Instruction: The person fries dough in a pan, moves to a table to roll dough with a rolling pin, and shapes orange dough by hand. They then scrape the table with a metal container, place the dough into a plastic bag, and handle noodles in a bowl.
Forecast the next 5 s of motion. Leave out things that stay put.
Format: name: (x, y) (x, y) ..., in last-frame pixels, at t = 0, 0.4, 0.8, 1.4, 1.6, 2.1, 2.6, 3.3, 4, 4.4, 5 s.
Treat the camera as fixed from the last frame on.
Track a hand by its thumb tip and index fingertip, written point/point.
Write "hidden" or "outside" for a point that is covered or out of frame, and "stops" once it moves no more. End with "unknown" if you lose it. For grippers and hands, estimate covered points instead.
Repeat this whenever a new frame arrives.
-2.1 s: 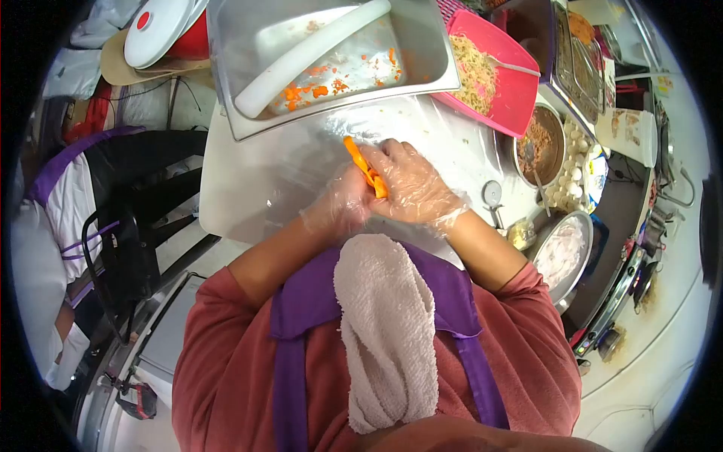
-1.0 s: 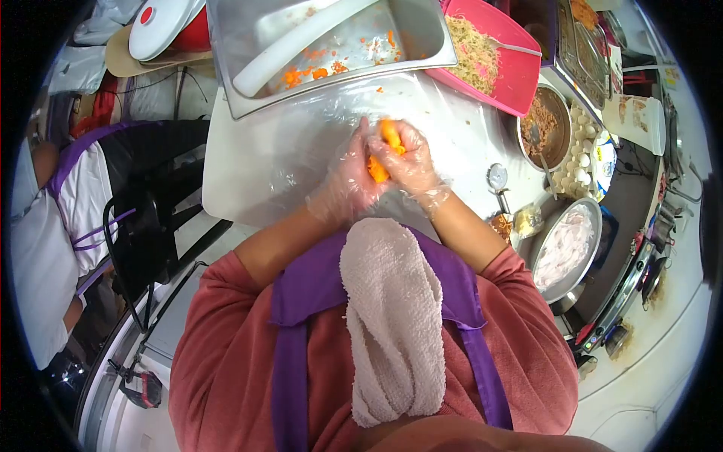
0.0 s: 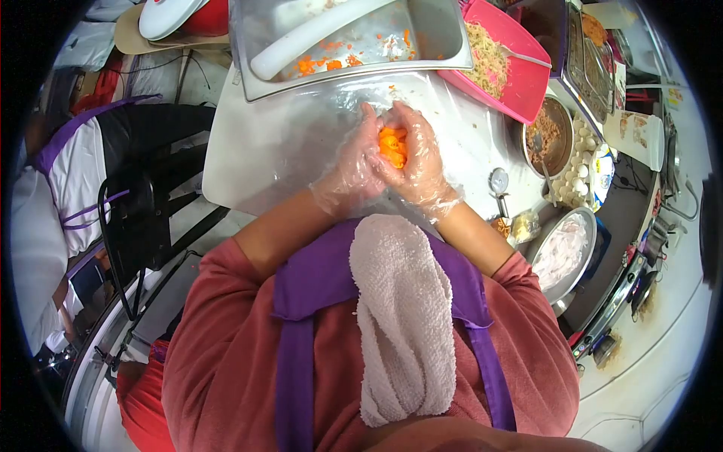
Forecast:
orange dough lump: (392, 147) (394, 158) (417, 144) (350, 164) (334, 160) (317, 147) (302, 154) (301, 151) (305, 158) (346, 172) (378, 181)
left hand: (372, 109)/(414, 115) (360, 108)/(417, 120) (360, 111)/(409, 123) (366, 144)/(373, 141) (350, 148)/(349, 148) (329, 142)/(323, 140) (309, 142)/(312, 134) (310, 140)/(312, 134) (308, 135)/(317, 127) (347, 135)/(366, 128) (374, 144)/(398, 142)
right hand: (370, 160)/(394, 106) (374, 149)/(383, 144) (422, 105)/(422, 123) (378, 126)/(370, 96) (416, 27)/(409, 21) (317, 54)/(313, 51) (297, 56)/(291, 53) (308, 58)/(303, 54) (359, 56)/(351, 46) (363, 173)/(350, 148) (353, 189)/(370, 174)

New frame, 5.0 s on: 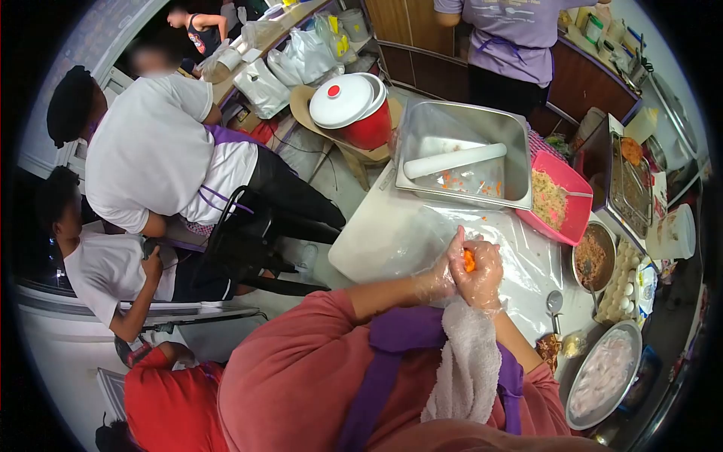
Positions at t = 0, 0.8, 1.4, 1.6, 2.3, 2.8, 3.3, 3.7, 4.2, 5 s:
orange dough lump: (469, 261) (462, 274) (469, 270) (473, 272) (497, 218) (483, 223) (466, 247) (468, 260) (464, 261) (471, 252)
left hand: (469, 241)/(483, 245) (468, 262)/(479, 265) (457, 240)/(481, 247) (456, 245)/(480, 252) (446, 270)/(449, 242) (453, 247)/(449, 230) (458, 226)/(476, 225) (453, 232)/(478, 234) (458, 237)/(477, 239) (465, 238)/(476, 240)
right hand: (456, 255)/(467, 247) (471, 258)/(465, 259) (461, 263)/(468, 253) (466, 263)/(470, 261) (492, 218)/(502, 211) (474, 228)/(480, 218) (445, 253)/(477, 220) (453, 243)/(460, 245) (485, 236)/(469, 233) (467, 263)/(476, 253)

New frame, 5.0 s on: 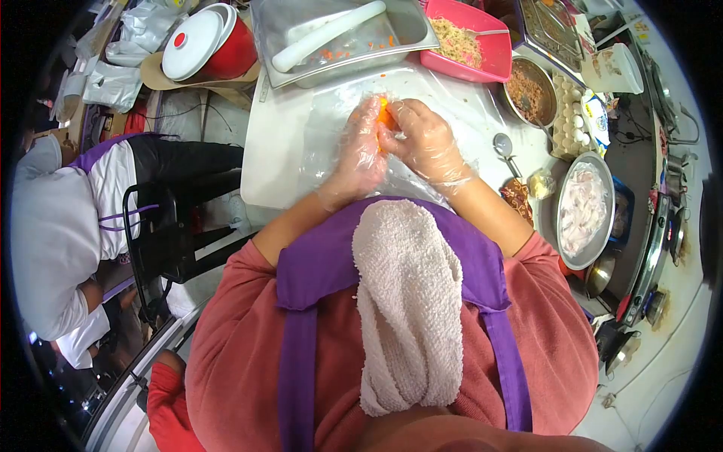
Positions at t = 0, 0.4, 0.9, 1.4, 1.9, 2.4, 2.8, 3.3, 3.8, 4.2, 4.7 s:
orange dough lump: (385, 115) (385, 112) (360, 119) (342, 117) (351, 118) (353, 124) (358, 129) (359, 132) (356, 137) (351, 129) (349, 118)
left hand: (370, 102)/(385, 100) (374, 102)/(386, 100) (345, 94)/(363, 97) (327, 96)/(354, 89) (350, 107)/(367, 96) (356, 118)/(369, 105) (346, 108)/(371, 105) (363, 118)/(375, 117) (344, 115)/(373, 111) (333, 108)/(367, 100) (290, 99)/(304, 73)
right hand: (385, 130)/(391, 114) (387, 125)/(394, 114) (407, 35)/(407, 28) (361, 108)/(351, 92) (365, 122)/(362, 104) (369, 119)/(366, 105) (382, 121)/(370, 108) (378, 130)/(368, 113) (395, 86)/(394, 84) (407, 26)/(403, 15) (326, 124)/(328, 96)

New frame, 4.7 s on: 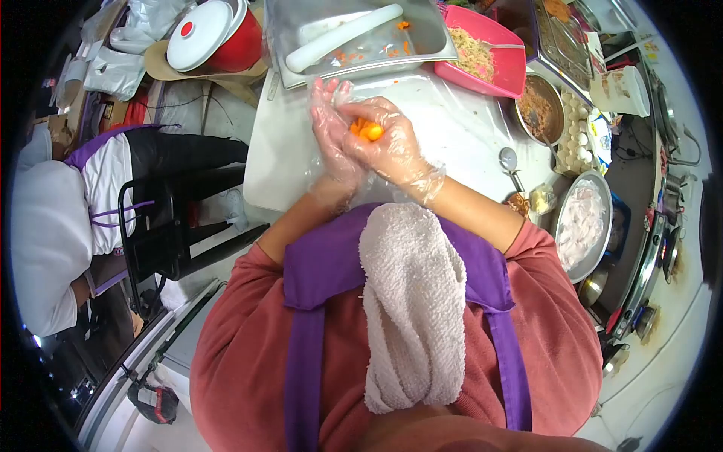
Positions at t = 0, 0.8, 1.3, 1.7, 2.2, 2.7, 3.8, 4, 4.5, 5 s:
orange dough lump: (367, 131) (388, 136) (386, 149) (404, 158) (406, 153) (410, 123) (440, 150) (440, 129) (428, 131) (407, 150)
left hand: (308, 107)/(321, 77) (368, 109)/(397, 104) (371, 102)/(386, 107) (380, 118)/(400, 123) (333, 95)/(386, 101) (381, 98)/(409, 96) (367, 112)/(396, 102) (366, 99)/(407, 96) (412, 133)/(404, 111) (383, 121)/(408, 125)
right hand: (344, 135)/(346, 105) (394, 99)/(389, 106) (366, 139)/(379, 90) (380, 136)/(380, 123) (370, 150)/(383, 130) (440, 87)/(406, 89) (398, 133)/(413, 130) (437, 100)/(430, 107) (428, 109)/(422, 100) (403, 126)/(414, 106)

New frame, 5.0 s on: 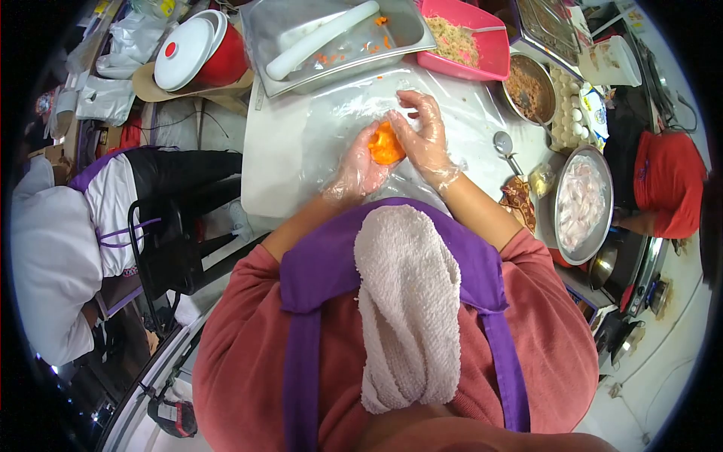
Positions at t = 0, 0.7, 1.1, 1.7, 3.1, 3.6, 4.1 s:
orange dough lump: (385, 144) (399, 147) (374, 33) stops
white rolling pin: (322, 36) (322, 36) (322, 36) (322, 36) (246, 6) (417, 95) (402, 161)
clear plastic sheet: hidden hidden (277, 32) (277, 32) (199, 22) (360, 126) (368, 144)
left hand: (368, 118)/(393, 119) (357, 112)/(383, 114) (242, 70)/(261, 83) (243, 52)/(243, 45) (238, 51)/(222, 1) (392, 196)/(391, 167) (379, 200)/(379, 170)
right hand: (386, 120)/(395, 99) (388, 125)/(390, 130) (369, 33)/(374, 20) (452, 167)/(453, 162) (441, 175)/(440, 172) (466, 159)/(464, 159) (415, 158)/(406, 141)

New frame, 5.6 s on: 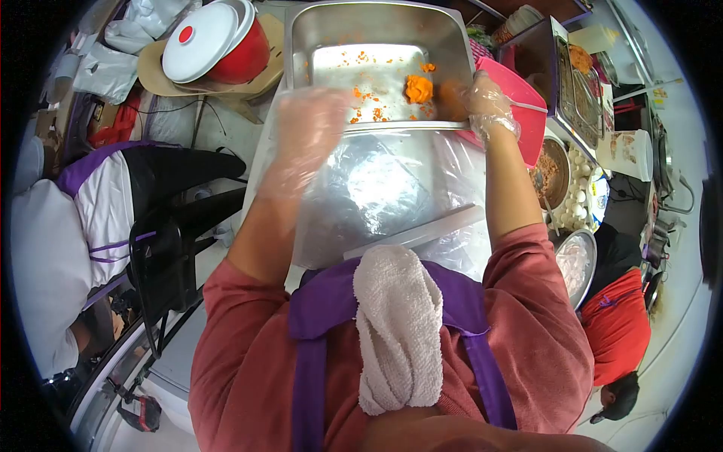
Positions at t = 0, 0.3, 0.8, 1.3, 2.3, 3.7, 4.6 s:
orange dough lump: (418, 89) (418, 89) (417, 91) (409, 189) (402, 185) (296, 360) (311, 314)
rectangular steel pan: (376, 70) (379, 70) (366, 89) (351, 165) (393, 216) (264, 382) (296, 321)
left hand: (332, 103)/(337, 93) (297, 86)/(279, 66) (259, 166)/(252, 128) (261, 272)/(250, 226) (287, 329)/(278, 276) (269, 451)/(255, 438) (298, 348)/(286, 338)
right hand: (461, 88)/(481, 80) (463, 87)/(472, 88) (481, 119)/(483, 112) (509, 165)/(511, 145) (417, 184)/(407, 163) (304, 375)/(301, 370) (337, 245)/(337, 238)

